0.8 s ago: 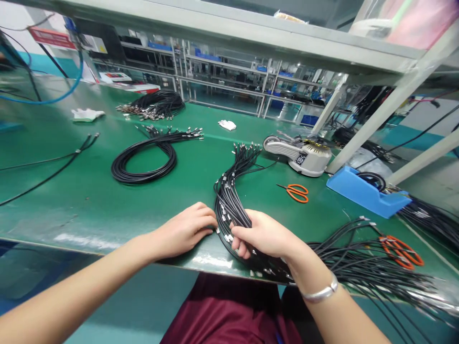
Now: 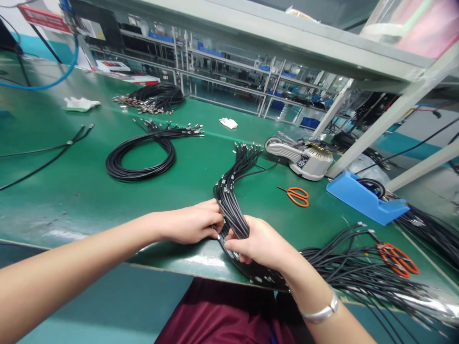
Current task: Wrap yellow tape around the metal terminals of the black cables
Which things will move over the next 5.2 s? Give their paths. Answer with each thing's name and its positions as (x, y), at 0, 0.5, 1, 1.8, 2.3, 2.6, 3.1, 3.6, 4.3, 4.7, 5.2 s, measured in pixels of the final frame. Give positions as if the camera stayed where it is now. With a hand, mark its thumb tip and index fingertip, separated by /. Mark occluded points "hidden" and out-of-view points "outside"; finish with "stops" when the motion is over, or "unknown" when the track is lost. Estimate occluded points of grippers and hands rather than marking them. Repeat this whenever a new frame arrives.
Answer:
bundle of black cables with metal terminals: (245, 235) (247, 233) (247, 232) (250, 234) (250, 234) (247, 235) (251, 236) (256, 236) (257, 239) (253, 240) (252, 241)
left hand: (221, 232)/(218, 237) (227, 222)/(229, 231) (225, 202)/(230, 207) (280, 328)/(280, 341) (229, 242)/(236, 246) (230, 237)/(238, 242) (211, 195)/(210, 197) (251, 249)/(255, 260) (231, 247)/(237, 249) (230, 244)/(237, 248) (230, 246)/(235, 251)
right hand: (229, 246)/(231, 238) (232, 245)/(232, 233) (231, 241)/(232, 228) (236, 231)/(242, 235) (237, 246)/(237, 240) (237, 248)/(235, 238) (235, 244)/(238, 236) (234, 244)/(238, 237) (239, 240)/(239, 235) (240, 243)/(239, 239) (240, 242)/(238, 240)

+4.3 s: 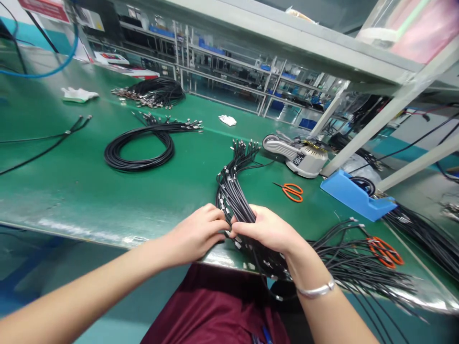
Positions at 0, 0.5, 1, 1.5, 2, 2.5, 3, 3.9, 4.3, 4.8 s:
bundle of black cables with metal terminals: (251, 229) (247, 230) (246, 231) (244, 227) (242, 223) (235, 217) (229, 212) (256, 217) (259, 216) (250, 222)

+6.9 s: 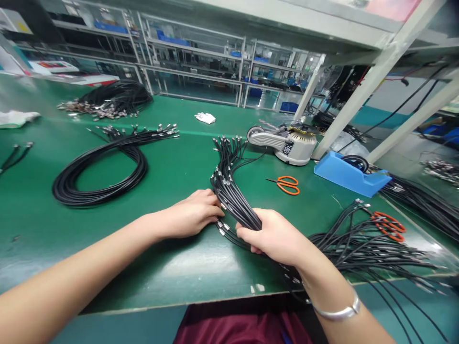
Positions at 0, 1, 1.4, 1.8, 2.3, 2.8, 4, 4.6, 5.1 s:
bundle of black cables with metal terminals: (257, 227) (260, 233) (257, 228) (253, 222) (258, 225) (255, 228) (242, 230) (247, 232) (252, 228)
left hand: (220, 216)/(224, 220) (218, 212)/(224, 212) (226, 222)/(232, 222) (229, 225)/(235, 222) (262, 251)/(259, 284) (244, 263)/(252, 262) (224, 232)/(229, 235) (228, 241)/(232, 240) (228, 229)/(231, 232)
right hand: (241, 231)/(239, 235) (245, 241)/(246, 240) (238, 236)/(244, 231) (237, 235)/(235, 230) (239, 234)/(236, 231) (240, 234)/(239, 233) (233, 241)/(236, 244) (238, 243)/(238, 243) (238, 244)/(239, 246)

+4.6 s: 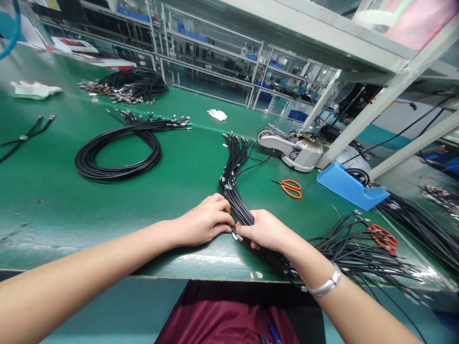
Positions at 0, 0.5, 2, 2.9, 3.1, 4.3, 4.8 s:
bundle of black cables with metal terminals: (250, 224) (256, 220) (267, 221) (269, 218) (274, 217) hidden hidden
left hand: (232, 229)/(235, 230) (233, 218)/(236, 222) (220, 175)/(223, 178) (271, 228)/(271, 239) (282, 241)/(279, 253) (227, 178)/(224, 180) unknown
right hand: (240, 232)/(240, 233) (242, 232)/(242, 234) (251, 230)/(254, 234) (247, 222)/(259, 226) (251, 218)/(264, 219) unknown

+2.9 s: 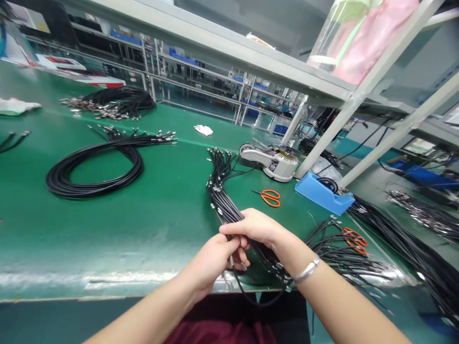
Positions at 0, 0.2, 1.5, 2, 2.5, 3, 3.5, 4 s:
bundle of black cables with metal terminals: (244, 227) (248, 227) hidden hidden outside outside outside outside
left hand: (246, 237)/(246, 248) (253, 249)/(254, 262) (204, 191)/(203, 193) unknown

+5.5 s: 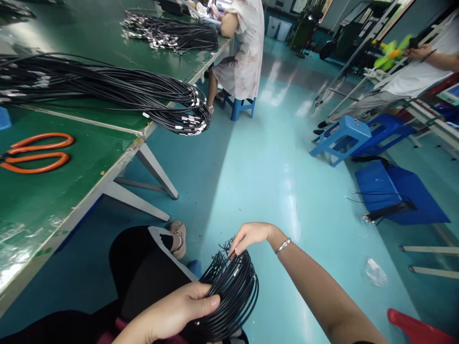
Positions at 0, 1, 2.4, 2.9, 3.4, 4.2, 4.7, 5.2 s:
bundle of black cables with metal terminals: (229, 294) (190, 318) (194, 242) (182, 215) (194, 216) (163, 207) (208, 239) (230, 241)
left hand: (223, 296)/(227, 332) outside (191, 225)/(207, 222) (187, 216)/(198, 207) (206, 212)/(212, 206) (166, 185)/(179, 166) (215, 237)/(212, 242) (178, 257)/(179, 257)
right hand: (237, 255)/(230, 254) (209, 254)/(212, 255) (219, 226)/(217, 229) (200, 231)/(200, 227) (214, 243)/(216, 244) (222, 263)/(219, 246) (208, 257)/(213, 252) (227, 234)/(232, 248)

